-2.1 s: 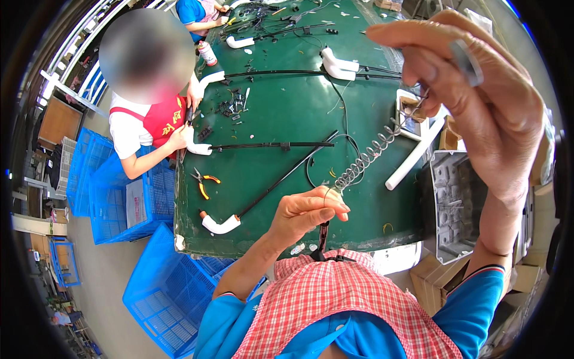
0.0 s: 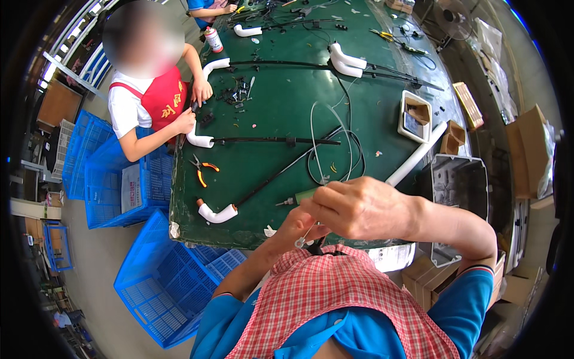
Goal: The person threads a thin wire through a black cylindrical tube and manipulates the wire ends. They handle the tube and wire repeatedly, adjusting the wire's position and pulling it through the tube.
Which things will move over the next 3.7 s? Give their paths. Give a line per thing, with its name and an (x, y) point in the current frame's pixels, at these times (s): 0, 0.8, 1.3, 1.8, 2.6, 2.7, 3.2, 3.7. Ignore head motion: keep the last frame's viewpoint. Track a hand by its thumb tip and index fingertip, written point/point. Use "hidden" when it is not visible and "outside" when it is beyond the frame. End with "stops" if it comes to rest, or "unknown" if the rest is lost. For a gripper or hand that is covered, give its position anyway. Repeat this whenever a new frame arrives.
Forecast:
black tube with white elbow: (316, 246) (322, 241) (322, 246) (320, 242) (322, 233) (322, 234) (325, 236) (319, 239)
thin wire with spring and metal cap: (316, 106) (349, 126) (331, 138) (319, 77) (333, 159) (323, 191) hidden hidden
left hand: (329, 228)/(336, 207) (320, 218)/(326, 209) (323, 211)/(335, 221) (325, 220)/(338, 215) (326, 226)/(331, 193) (323, 230)/(328, 201) (316, 210)/(337, 193) (320, 202)/(337, 199)
right hand: (328, 220)/(325, 203) (334, 228)/(314, 213) (413, 158)/(377, 158) unknown

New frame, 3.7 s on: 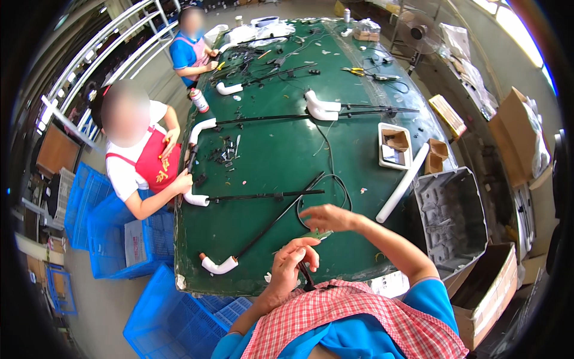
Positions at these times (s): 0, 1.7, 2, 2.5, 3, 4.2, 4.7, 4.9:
black tube with white elbow: (308, 278) (303, 136) (289, 93) (279, 86) (285, 113) hidden hidden hidden
black tube with white elbow: (274, 222) (274, 222) (274, 222) (272, 220) (273, 230) (287, 299) (311, 302) (329, 300)
left hand: (302, 248)/(318, 243) (274, 153)/(272, 146) (273, 126)/(257, 113) (284, 223)/(278, 214) (288, 227)/(284, 228) (303, 299)/(300, 291) (317, 294)/(315, 288) (329, 294)/(328, 286)
right hand: (309, 222)/(303, 215) (378, 93)/(364, 96) (336, 71)/(329, 76) (300, 76)/(297, 79) (333, 200)/(329, 204) (302, 282)/(300, 278) (319, 295)/(316, 289) (333, 297)/(330, 289)

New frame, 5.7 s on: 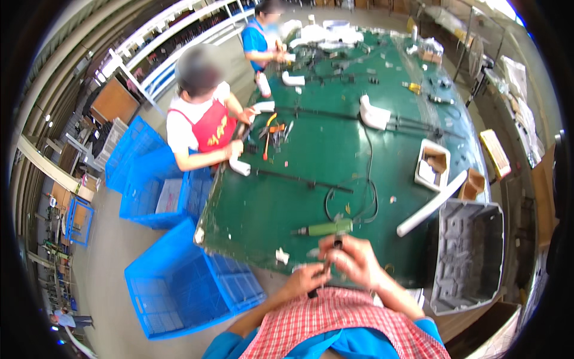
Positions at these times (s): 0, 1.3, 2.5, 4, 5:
black tube with white elbow: (326, 267) (327, 272) (326, 266) (329, 265) (325, 254)

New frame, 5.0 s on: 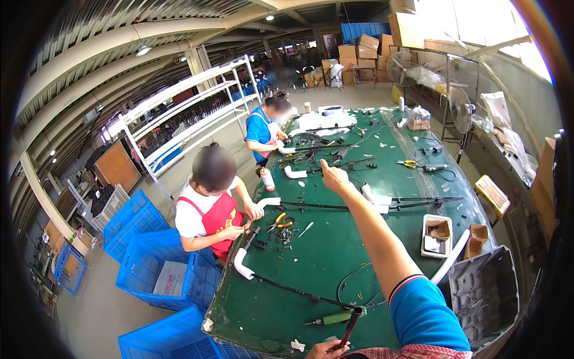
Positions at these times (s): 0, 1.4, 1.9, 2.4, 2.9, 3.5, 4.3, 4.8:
black tube with white elbow: (344, 341) (346, 341) (342, 340) (346, 339) (344, 345) (337, 345) (333, 340) (325, 333)
long thin wire: (373, 236) (373, 236) (373, 236) (373, 236) (373, 236) (373, 236) (373, 236) (379, 224)
left hand: (344, 349)/(346, 346) (345, 349)/(350, 343) (355, 339)/(361, 335) (358, 343)/(363, 344) (357, 347)/(360, 348) (353, 348)/(357, 345) (333, 339)/(349, 339) (337, 306)/(348, 312)
right hand: (327, 177)/(324, 159) (379, 335)/(380, 334) (381, 334)/(382, 333) (383, 336)/(384, 334) (360, 265)/(361, 242) (342, 301)/(343, 302) (392, 303)/(391, 303) (361, 251)/(360, 244)

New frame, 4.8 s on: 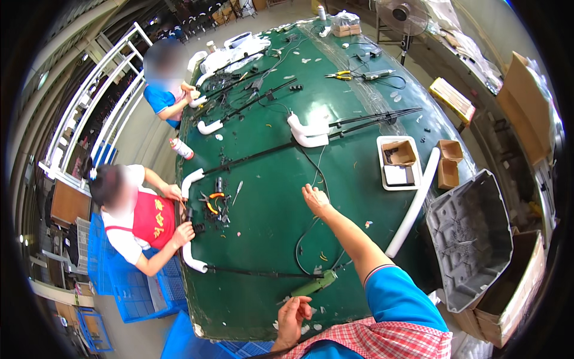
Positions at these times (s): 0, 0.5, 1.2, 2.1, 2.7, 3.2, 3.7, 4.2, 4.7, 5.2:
long thin wire: (319, 163) (315, 167) (320, 184) (386, 295) (293, 329) (299, 328) (300, 322) (303, 319) (283, 319) (290, 318)
small white scrap: hidden hidden hidden (342, 275) (309, 270) (311, 262) (311, 258) (316, 261) (367, 232) hidden
left hand: (293, 299)/(309, 301) (310, 295)/(322, 296) (302, 290)/(302, 281) (318, 290)/(324, 289) (306, 293)/(312, 288) (310, 295)/(316, 291) (308, 294)/(316, 291) (311, 293)/(318, 289) (299, 294)/(304, 287) (294, 290)/(300, 284)
right hand: (309, 199)/(305, 190) (308, 207)/(306, 201) (285, 260)/(280, 255) (500, 142)/(497, 144) (335, 262)/(327, 263) (317, 267)/(309, 264) (321, 261)/(314, 255) (318, 262)/(316, 264) (364, 244)/(365, 238) (318, 320)/(315, 311)

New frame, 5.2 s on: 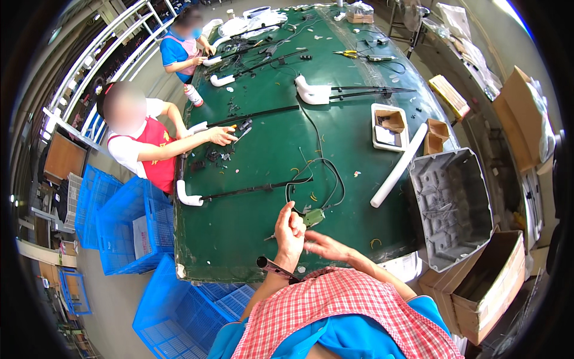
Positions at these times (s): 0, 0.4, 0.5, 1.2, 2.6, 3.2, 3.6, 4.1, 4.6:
long thin wire: (291, 190) (306, 233) (308, 232) (313, 219) (295, 236) (294, 215) (291, 220) (290, 185) (319, 141)
left hand: (287, 209)/(293, 203) (282, 206)/(289, 203) (280, 204)/(287, 201) (216, 179)/(219, 173) (192, 240)/(194, 240) (197, 220)/(199, 222) (181, 227)/(182, 227) (199, 164)/(202, 163) (267, 232)/(277, 233)
right hand: (306, 246)/(303, 240) (331, 249)/(337, 254) (338, 250)/(343, 256) (383, 244)/(386, 254) (388, 216)/(394, 224) (383, 192)/(388, 198) (397, 193)/(404, 202) (392, 160)/(389, 173) (378, 208)/(378, 209)

